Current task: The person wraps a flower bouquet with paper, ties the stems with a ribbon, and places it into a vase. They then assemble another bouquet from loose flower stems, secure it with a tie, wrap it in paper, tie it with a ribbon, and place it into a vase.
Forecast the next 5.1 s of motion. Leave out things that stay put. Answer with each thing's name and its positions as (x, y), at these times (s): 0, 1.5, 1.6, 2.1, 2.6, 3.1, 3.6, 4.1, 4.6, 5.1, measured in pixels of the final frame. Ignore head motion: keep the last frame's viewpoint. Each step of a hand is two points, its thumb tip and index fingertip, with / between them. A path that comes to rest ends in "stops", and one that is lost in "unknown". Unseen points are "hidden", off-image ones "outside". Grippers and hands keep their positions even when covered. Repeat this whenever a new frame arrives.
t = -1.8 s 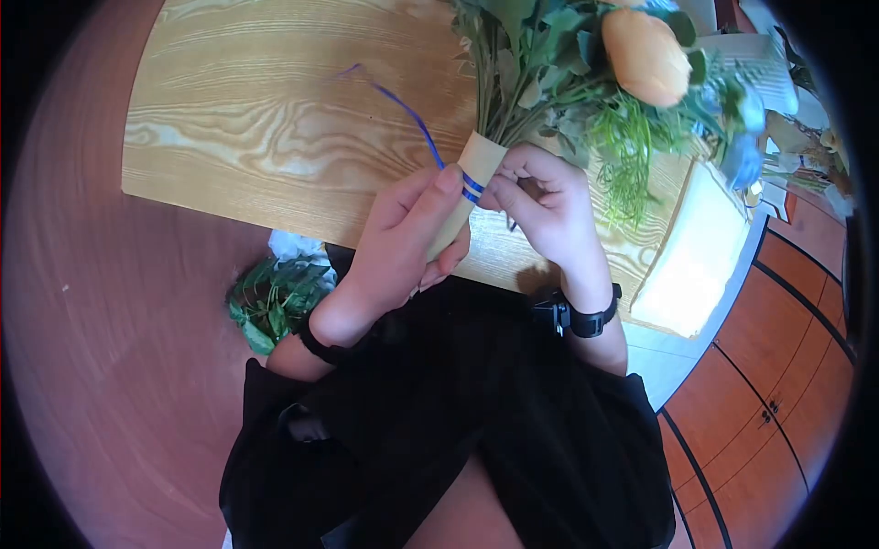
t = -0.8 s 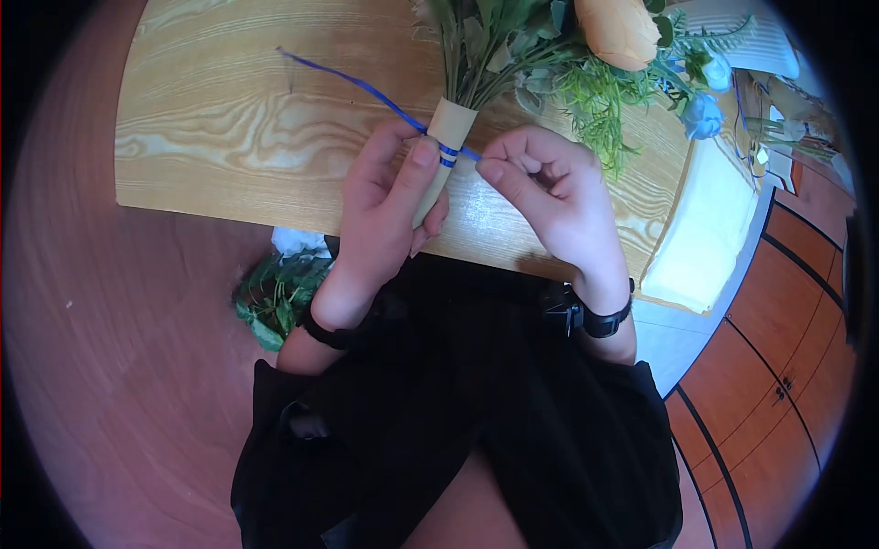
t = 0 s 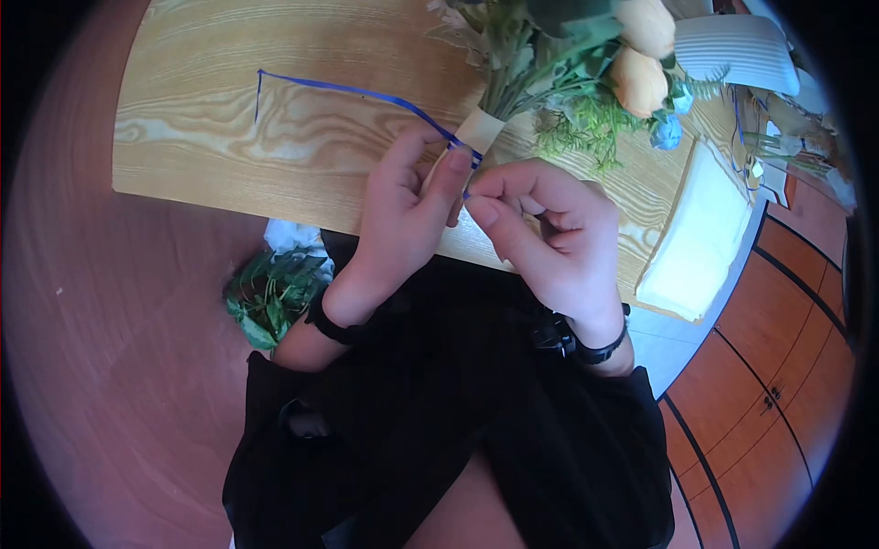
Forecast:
peach and blue flower bouquet with paper-wrapped stems: (536, 59) (536, 52) (530, 47) (549, 43) (517, 30) (517, 35) (486, 27) (488, 32) (489, 33) (493, 36)
thin blue ribbon: (464, 150) (442, 134) (447, 138) (411, 115) (423, 131) (428, 137) (420, 133) (423, 141) (429, 142) (440, 150)
left hand: (465, 157)/(461, 141) (456, 165)/(452, 148) (456, 160)/(454, 146) (463, 173)/(453, 152) (452, 157)/(438, 136) (441, 143)/(438, 131) (437, 137)/(435, 125) (431, 138)/(432, 128) (424, 155)/(431, 132) (432, 140)/(439, 145)
right hand: (479, 208)/(479, 199) (435, 171)/(417, 123) (453, 168)/(437, 116) (417, 145)/(408, 119) (372, 235)/(371, 222) (439, 243)/(440, 231) (466, 182)/(466, 182) (448, 167)/(454, 162) (445, 174)/(451, 160) (456, 178)/(456, 164)

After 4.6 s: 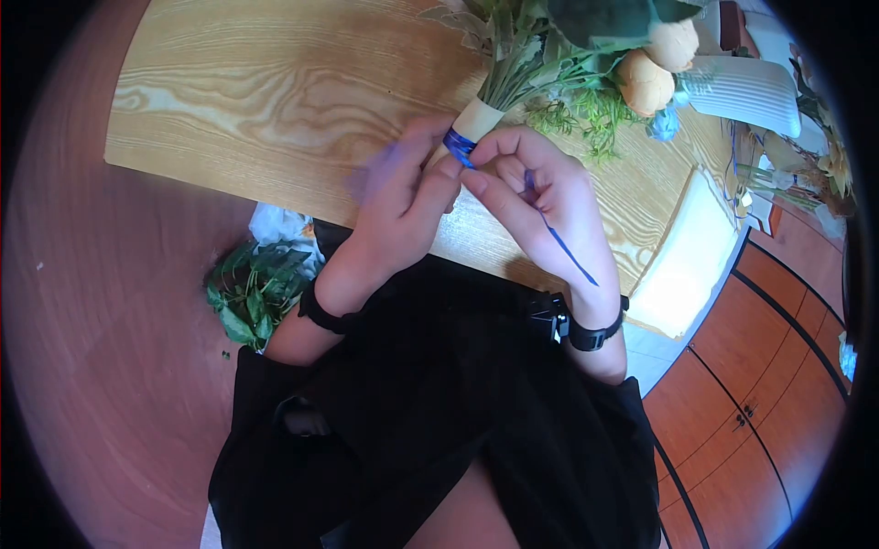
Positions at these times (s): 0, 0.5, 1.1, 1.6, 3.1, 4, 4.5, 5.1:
peach and blue flower bouquet with paper-wrapped stems: (533, 49) (536, 53) (541, 54) (538, 53) (567, 74) (599, 88) (585, 74) (571, 60)
thin blue ribbon: (460, 145) (471, 155) (471, 149) (467, 148) (476, 178) (510, 202) (497, 185) (453, 118)
left hand: (453, 158)/(461, 136) (464, 144)/(466, 150) (449, 129)/(465, 160) (441, 124)/(463, 161) (447, 144)/(474, 177) (489, 170)/(514, 193) (477, 162)/(490, 183) (445, 158)/(452, 153)
right hand: (475, 180)/(482, 166) (486, 185)/(488, 171) (489, 181)/(487, 184) (497, 176)/(497, 180) (482, 154)/(477, 144) (477, 93)/(435, 108) (464, 97)/(440, 102) (445, 142)/(448, 134)

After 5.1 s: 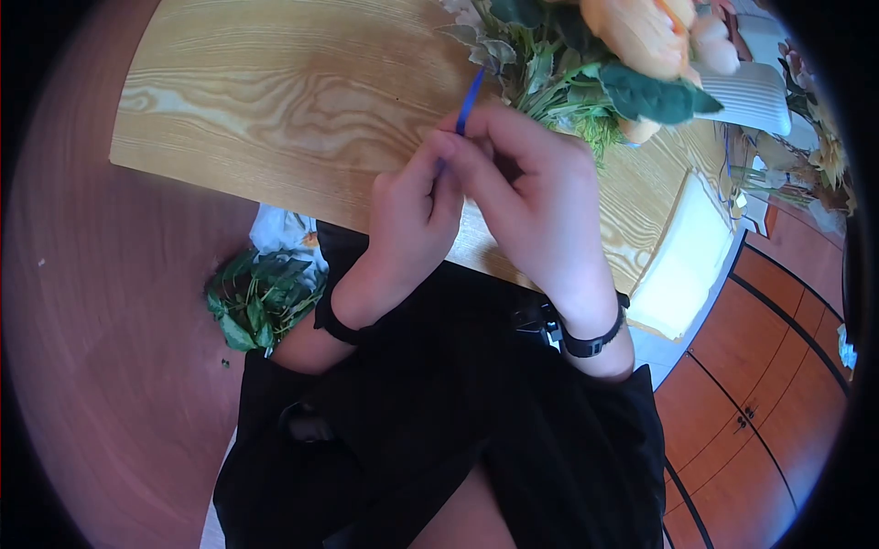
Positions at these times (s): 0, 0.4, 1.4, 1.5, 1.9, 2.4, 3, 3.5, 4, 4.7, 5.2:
peach and blue flower bouquet with paper-wrapped stems: (570, 69) (525, 42) (511, 39) (519, 43) (627, 116) (637, 116) (594, 61) (579, 62) (553, 44) (572, 61) (566, 70)
thin blue ribbon: (461, 124) (459, 138) (455, 138) (459, 148) (526, 212) (527, 215) (481, 158) (473, 152) (476, 137) (490, 159) (495, 176)
left hand: (452, 162)/(459, 157) (440, 128)/(453, 127) (420, 116)/(451, 139) (425, 124)/(459, 147) (504, 176)/(519, 219) (507, 173)/(538, 192) (467, 150)/(472, 142) (461, 153)/(467, 135) (448, 118)/(478, 134) (456, 127)/(496, 156) (461, 145)/(508, 175)
right hand: (456, 144)/(458, 137) (474, 208)/(460, 194) (572, 166)/(553, 166) (557, 155)/(541, 154) (507, 99)/(481, 117) (473, 155)/(434, 160) (523, 178)/(521, 180) (500, 161)/(496, 172) (503, 206)/(486, 204) (538, 130)/(509, 142) (493, 108)/(463, 120)

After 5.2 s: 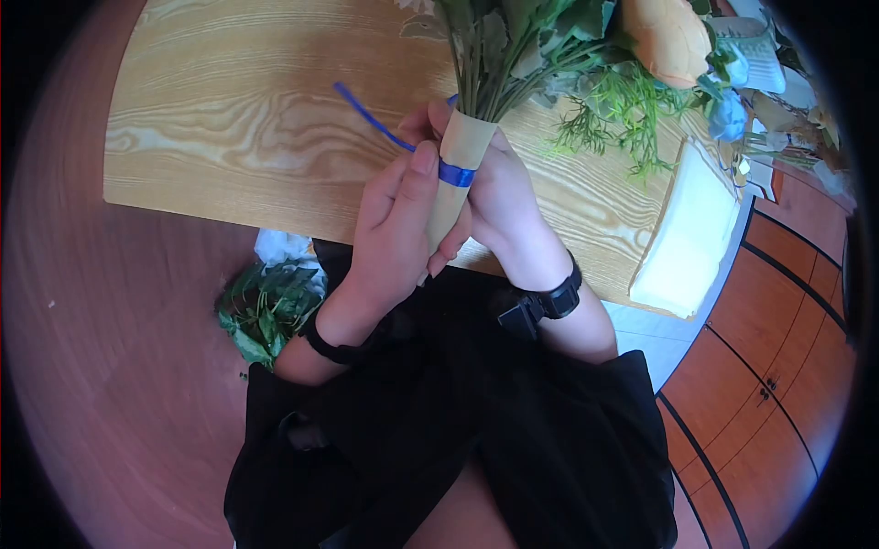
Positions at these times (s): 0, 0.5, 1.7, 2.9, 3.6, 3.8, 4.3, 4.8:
peach and blue flower bouquet with paper-wrapped stems: (515, 48) (550, 55) (516, 39) (668, 193) (578, 88) (586, 90) (602, 118) (620, 133)
thin blue ribbon: (456, 174) (464, 183) (408, 181) (514, 279) (471, 191) (473, 184) (456, 174) (463, 183)
left hand: (410, 149)/(470, 170) (429, 156)/(464, 171) (423, 161)/(418, 148) (504, 257)/(521, 242) (453, 170)/(463, 188) (462, 175)/(451, 182) (457, 176)/(406, 169) (469, 191)/(417, 182)
right hand: (445, 102)/(418, 120) (421, 128)/(407, 129) (415, 190)/(404, 145) (461, 179)/(425, 224) (486, 208)/(480, 175) (469, 200)/(471, 179) (471, 199)/(470, 168) (482, 212)/(474, 167)

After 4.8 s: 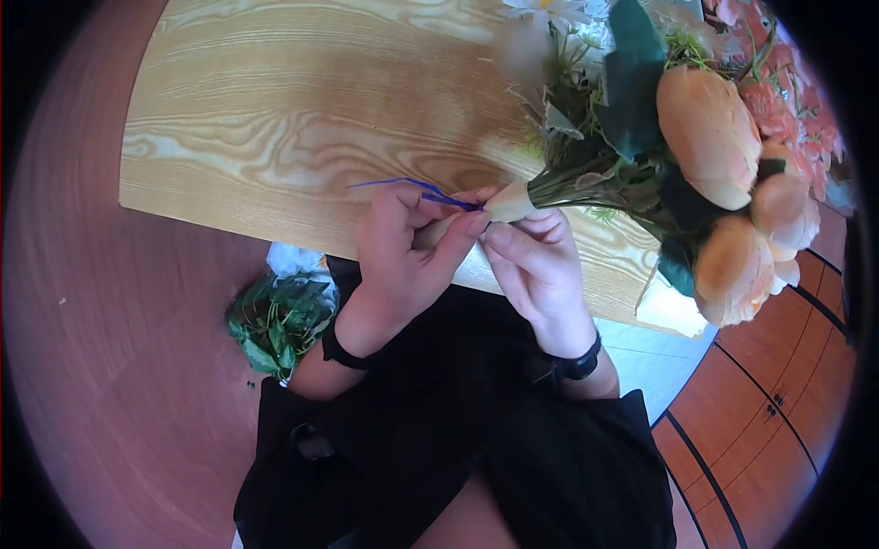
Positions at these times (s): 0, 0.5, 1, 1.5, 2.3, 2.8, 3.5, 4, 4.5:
peach and blue flower bouquet with paper-wrapped stems: (625, 158) (616, 139) (608, 121) (605, 113) (591, 105) (597, 103) (560, 90) (493, 70) (466, 68)
thin blue ribbon: (474, 207) (476, 186) (474, 170) (465, 158) (469, 162) (480, 174) (466, 184) (465, 186) (454, 183)
left hand: (479, 214)/(429, 205) (476, 203)/(434, 194) (474, 188)/(458, 174) (475, 185)/(469, 168) (472, 180)/(464, 171) (472, 182)/(471, 178) (468, 194)/(465, 186) (442, 181)/(445, 170) (425, 175)/(432, 165)
right hand: (491, 235)/(485, 191) (488, 209)/(492, 169) (488, 195)/(489, 156) (486, 192)/(487, 152) (486, 187)/(486, 142) (490, 187)/(497, 138) (479, 197)/(477, 160) (483, 202)/(515, 139) (489, 216)/(502, 184)

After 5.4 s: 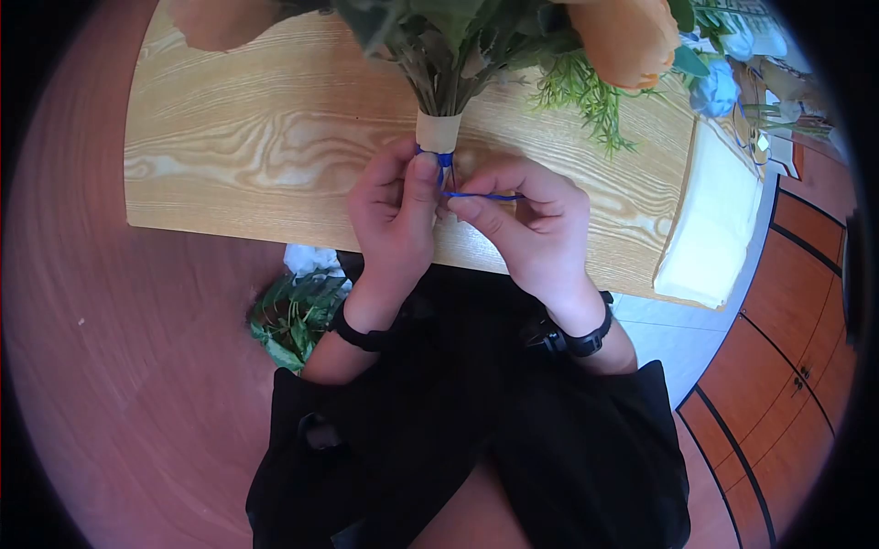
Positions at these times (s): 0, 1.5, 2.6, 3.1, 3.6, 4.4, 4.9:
peach and blue flower bouquet with paper-wrapped stems: (446, 48) (453, 44) (484, 44) (486, 65) (486, 66) (465, 61) (470, 60)
thin blue ribbon: (445, 161) (448, 164) (459, 177) (469, 183) (478, 178) (463, 172) (466, 169)
left hand: (423, 158)/(431, 140) (427, 156)/(454, 153) (432, 166)/(471, 184) (452, 180)/(481, 190) (459, 171)/(485, 191) (441, 172)/(471, 181) (445, 167)/(478, 174)
right hand: (455, 209)/(465, 192) (513, 192)/(508, 184) (496, 217)/(495, 166) (495, 213)/(503, 173) (488, 222)/(520, 192) (496, 205)/(496, 175) (491, 204)/(496, 182)

